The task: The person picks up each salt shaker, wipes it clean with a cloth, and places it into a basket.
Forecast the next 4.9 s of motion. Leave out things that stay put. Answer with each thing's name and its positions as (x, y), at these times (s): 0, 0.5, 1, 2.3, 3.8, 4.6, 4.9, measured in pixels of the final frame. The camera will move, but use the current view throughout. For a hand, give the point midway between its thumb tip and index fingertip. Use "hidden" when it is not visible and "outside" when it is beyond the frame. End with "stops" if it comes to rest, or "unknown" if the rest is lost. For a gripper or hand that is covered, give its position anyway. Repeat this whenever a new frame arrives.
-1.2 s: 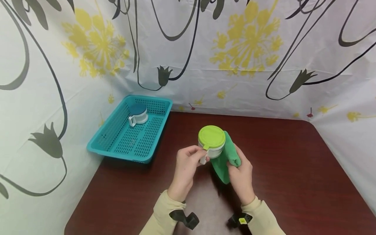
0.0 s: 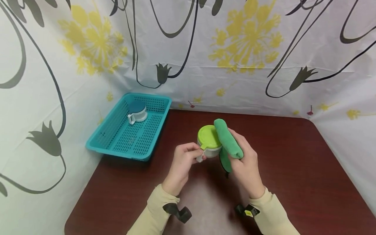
salt shaker with green lid: (209, 141) (212, 137) (210, 139) (212, 145) (218, 148) (217, 148) (216, 150)
green cloth: (227, 143) (226, 152) (226, 155) (242, 142) (233, 155) (232, 156) (235, 152)
right hand: (232, 140) (232, 148) (232, 152) (246, 139) (233, 153) (232, 152) (237, 150)

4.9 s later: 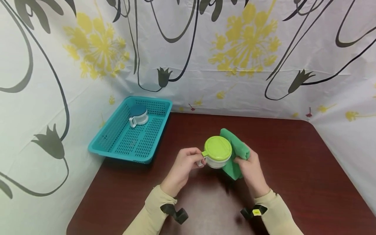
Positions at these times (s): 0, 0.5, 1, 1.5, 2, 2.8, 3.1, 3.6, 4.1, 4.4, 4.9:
salt shaker with green lid: (217, 152) (220, 155) (221, 158) (222, 160) (223, 159) (225, 163) (226, 165) (225, 168) (225, 169) (226, 170) (231, 177)
green cloth: (236, 153) (241, 144) (236, 147) (237, 146) (239, 155) (234, 145) (234, 144) (232, 146) (226, 149) (223, 150) (228, 155)
left hand: (207, 159) (208, 161) (209, 163) (210, 164) (210, 163) (211, 166) (212, 168) (211, 168) (211, 168) (212, 168) (214, 173)
right hand: (238, 151) (242, 140) (237, 143) (235, 148) (230, 154) (231, 148) (236, 146) (234, 150) (225, 155) (224, 161) (233, 165)

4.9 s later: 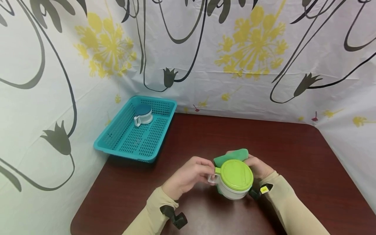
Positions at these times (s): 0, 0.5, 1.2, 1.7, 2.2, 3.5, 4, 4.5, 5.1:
salt shaker with green lid: (235, 179) (236, 181) (233, 180) (230, 175) (226, 172) (217, 155) (215, 156) (215, 159) (216, 160)
green cloth: (232, 156) (234, 155) (234, 155) (227, 155) (230, 172) (219, 179) (216, 185) (223, 181) (238, 161)
left hand: (218, 174) (219, 176) (217, 175) (214, 172) (211, 169) (203, 160) (202, 161) (203, 165) (203, 165)
right hand: (238, 166) (239, 159) (237, 160) (227, 164) (234, 166) (230, 171) (227, 179) (234, 169) (246, 158)

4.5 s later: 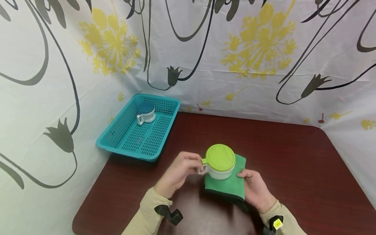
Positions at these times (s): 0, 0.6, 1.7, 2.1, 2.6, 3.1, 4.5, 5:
salt shaker with green lid: (220, 161) (220, 162) (219, 161) (220, 161) (221, 161) (217, 156) (158, 118) (154, 119)
green cloth: (227, 183) (242, 163) (223, 183) (234, 178) (237, 176) (243, 167) (275, 162) (288, 153)
left hand: (207, 167) (207, 166) (206, 164) (206, 166) (208, 164) (202, 157) (149, 119) (145, 120)
right hand: (238, 171) (250, 160) (235, 174) (246, 175) (246, 168) (251, 164) (280, 152) (297, 148)

